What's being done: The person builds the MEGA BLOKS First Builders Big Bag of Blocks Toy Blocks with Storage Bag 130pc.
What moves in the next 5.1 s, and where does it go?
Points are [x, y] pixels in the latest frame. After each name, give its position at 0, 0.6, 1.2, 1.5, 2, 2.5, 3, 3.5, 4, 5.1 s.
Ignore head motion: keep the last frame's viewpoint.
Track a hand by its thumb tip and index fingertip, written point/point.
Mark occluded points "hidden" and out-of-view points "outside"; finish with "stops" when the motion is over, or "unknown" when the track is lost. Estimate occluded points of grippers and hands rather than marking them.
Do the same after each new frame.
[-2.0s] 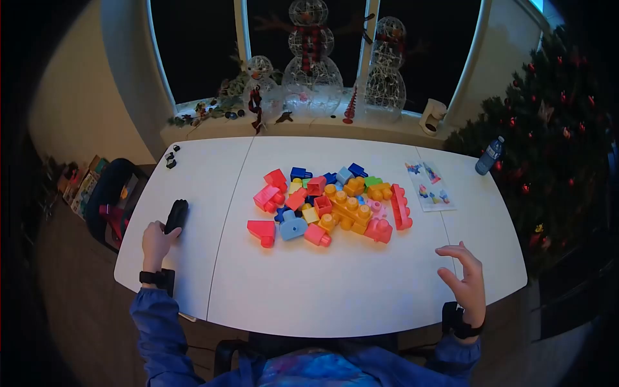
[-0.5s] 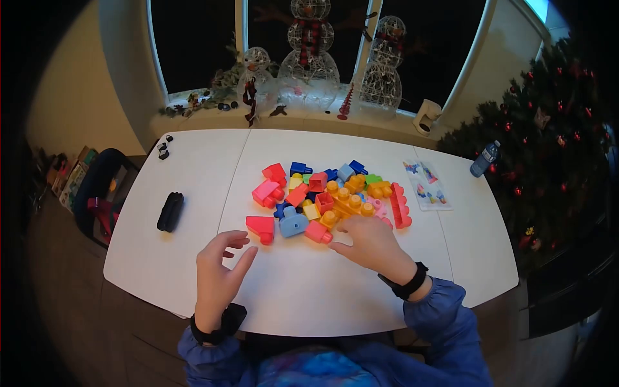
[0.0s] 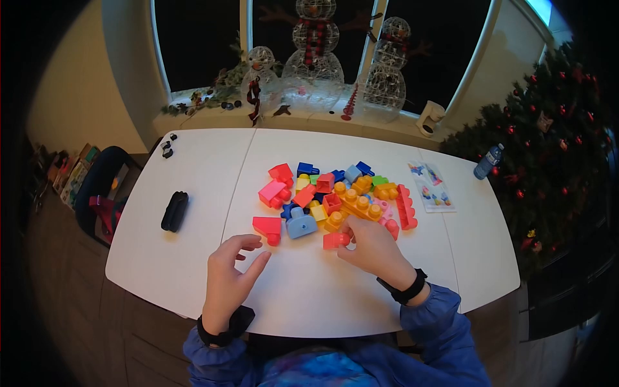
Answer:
pink single-stud block: [336, 240] [333, 275] [334, 276] [334, 276] [333, 275] [334, 274] [334, 274] [334, 274] [334, 274] [332, 269]
pink single-stud block: [332, 203] [332, 203] [343, 215] [350, 223] [353, 271] [348, 274] [350, 274] [350, 274] [350, 274] [346, 271]
pink single-stud block: [305, 195] [305, 195] [305, 195] [305, 195] [305, 195] [305, 195] [305, 195] [307, 189] [359, 238] [362, 271]
left hand: [267, 255]/[258, 239] [328, 288]/[328, 262] [333, 284]/[332, 270] [334, 283]/[331, 271] [334, 283]/[329, 271] [331, 284]/[330, 269] [313, 210]/[301, 193] [303, 200]/[294, 189] [350, 253]/[353, 226] [339, 269]/[337, 244]
right hand: [340, 247]/[346, 235] [337, 270]/[343, 255] [334, 207]/[324, 199] [362, 233]/[360, 214] [358, 280]/[360, 262] [347, 283]/[349, 265] [352, 281]/[357, 256] [363, 274]/[364, 251] [364, 252]/[364, 223] [361, 281]/[360, 259]

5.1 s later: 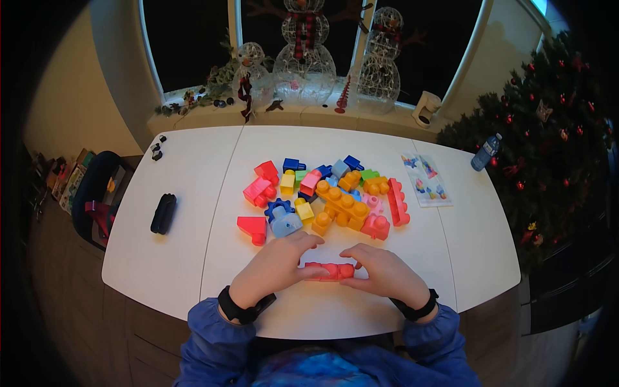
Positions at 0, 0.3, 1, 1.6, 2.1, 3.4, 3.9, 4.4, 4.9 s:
pink single-stud block: [310, 181] [310, 181] [321, 206] [373, 263] [361, 267] stops
red sloped block: [252, 228] [252, 228] [252, 228] [252, 228] [252, 228] [273, 240] [309, 276] [301, 287] [303, 283]
left hand: [321, 269]/[319, 243] [311, 192]/[299, 173] [314, 220]/[310, 198] [320, 282]/[323, 251] [320, 277]/[321, 261] [271, 255]/[268, 230] [311, 291]/[313, 260] [297, 296]/[302, 280] [305, 293]/[307, 262]
right hand: [346, 281]/[345, 258] [349, 274]/[350, 247] [357, 256]/[363, 221] [374, 272]/[371, 255] [354, 277]/[355, 261] [349, 272]/[352, 247] [323, 288]/[324, 272] [352, 276]/[358, 265] [365, 273]/[374, 270]

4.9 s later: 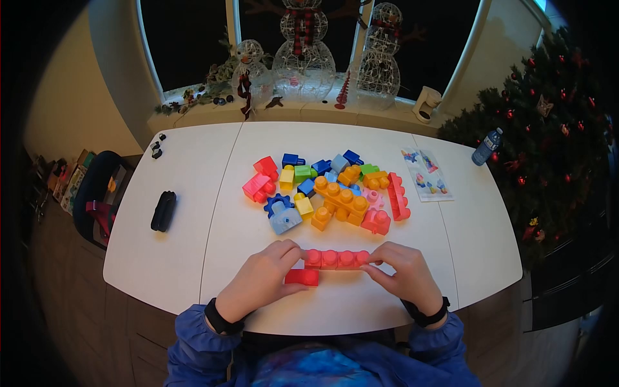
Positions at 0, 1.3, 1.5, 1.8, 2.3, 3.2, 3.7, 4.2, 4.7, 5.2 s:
red two-stud block: [258, 188] [262, 186] [261, 186] [303, 211] [339, 256] [336, 276] stops
red sloped block: [266, 167] [266, 167] [266, 167] [266, 167] [266, 167] [266, 167] [266, 167] [272, 172] [301, 210] [348, 257]
left hand: [304, 289]/[306, 257] [263, 204]/[256, 175] [261, 200]/[254, 175] [307, 227]/[297, 192] [327, 274]/[324, 227] [312, 289]/[319, 251] [283, 206]/[285, 179] [258, 175]/[272, 166] [291, 224]/[291, 201] [325, 282]/[328, 244]
right hand: [364, 268]/[374, 265] [364, 268]/[366, 250] [364, 268]/[367, 249] [353, 259]/[356, 232] [353, 269]/[359, 248] [344, 284]/[351, 269] [348, 279]/[353, 262] [352, 275]/[356, 262] [349, 267]/[355, 241] [361, 270]/[362, 248]

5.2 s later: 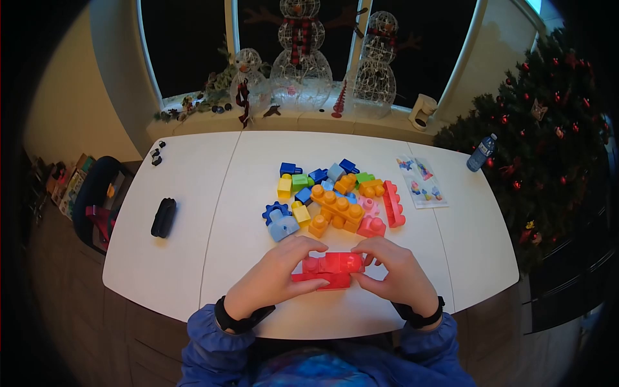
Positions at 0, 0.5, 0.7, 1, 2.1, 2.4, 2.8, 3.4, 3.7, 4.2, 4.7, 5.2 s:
red sloped block: [343, 262] [371, 279] stops
long orange four-stud block: [337, 205] [337, 205] [337, 205] [337, 205] [337, 205] [337, 205] [337, 205] [341, 218] [339, 254] [339, 261] stops
left hand: [322, 287]/[324, 250] [310, 293]/[313, 253] [311, 291]/[313, 255] [311, 292]/[313, 257] [310, 295]/[314, 257] [310, 295]/[314, 257] [311, 296]/[313, 253] [307, 257]/[301, 221] [309, 263]/[311, 241] [308, 270]/[312, 253] stops
right hand: [356, 275]/[357, 253] [381, 290]/[380, 273] [376, 291]/[375, 276] [372, 290]/[373, 276] [364, 288]/[364, 258] [363, 288]/[364, 258] [361, 234]/[370, 211] [366, 231]/[367, 213] [364, 262]/[361, 245] [363, 268]/[357, 251] [372, 252]/[374, 236] [388, 214]/[401, 216]

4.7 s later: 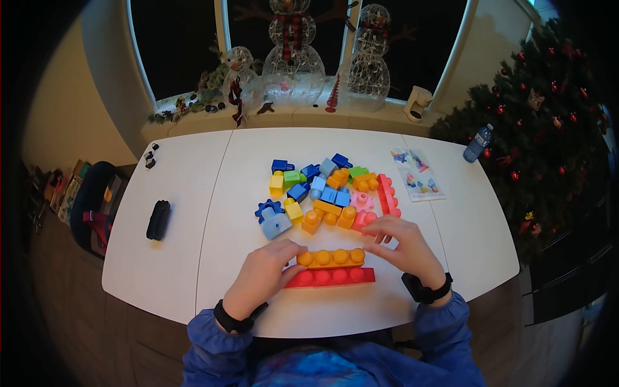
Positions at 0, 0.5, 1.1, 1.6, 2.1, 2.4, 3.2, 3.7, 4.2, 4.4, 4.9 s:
red sloped block: [300, 279] [300, 279] [300, 279] [300, 279] [300, 279] [300, 279] [287, 274] stops
long pink four-stud block: [388, 195] [387, 197] [396, 199] [337, 267] [329, 276] stops
left hand: [300, 268]/[303, 252] [300, 269]/[302, 253] [300, 268]/[302, 253] [307, 278]/[312, 250] [305, 285]/[307, 269] [305, 286]/[304, 274] [306, 287]/[306, 251] [282, 201]/[276, 192] [285, 186]/[272, 176] [299, 186]/[289, 172] [304, 228]/[313, 216]
right hand: [366, 248]/[367, 231] [383, 209]/[396, 210] [397, 217]/[413, 207] [363, 283]/[365, 261] [359, 283]/[361, 272] [358, 283]/[361, 276] [354, 281]/[353, 250] stops

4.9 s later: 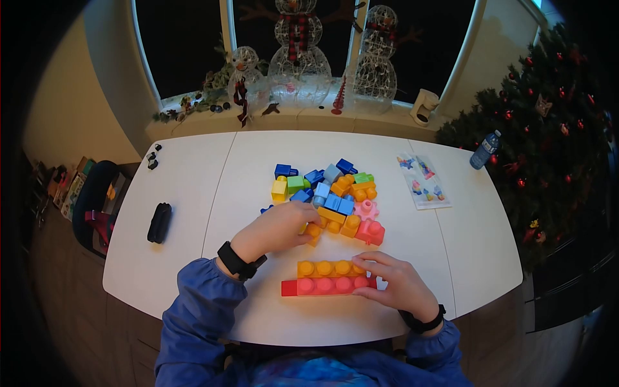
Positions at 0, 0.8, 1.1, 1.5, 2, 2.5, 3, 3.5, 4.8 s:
long pink four-stud block: [333, 285] [333, 285] [333, 285] [333, 286] [333, 285] [341, 283] [341, 284] [340, 285] [307, 286]
orange single-stud block: [313, 232] [305, 267] stops
orange two-stud block: [332, 220] [332, 220] [332, 220] [332, 220] [329, 244] [325, 274] stops
orange two-stud block: [364, 191] [364, 191] [364, 191] [364, 191] [364, 191] [364, 191] [364, 191] [366, 192] [350, 277]
left hand: [306, 237]/[316, 224] [301, 277]/[311, 260] [307, 293]/[312, 248] [307, 300]/[308, 248] [306, 299]/[308, 255] [306, 299]/[307, 259] stops
right hand: [355, 293]/[354, 263] [355, 293]/[353, 263] [355, 293]/[354, 264] [348, 246]/[337, 229] [330, 226]/[323, 220] [329, 294]/[326, 255] [329, 296]/[326, 259] [368, 206]/[369, 187] [364, 277]/[338, 264]

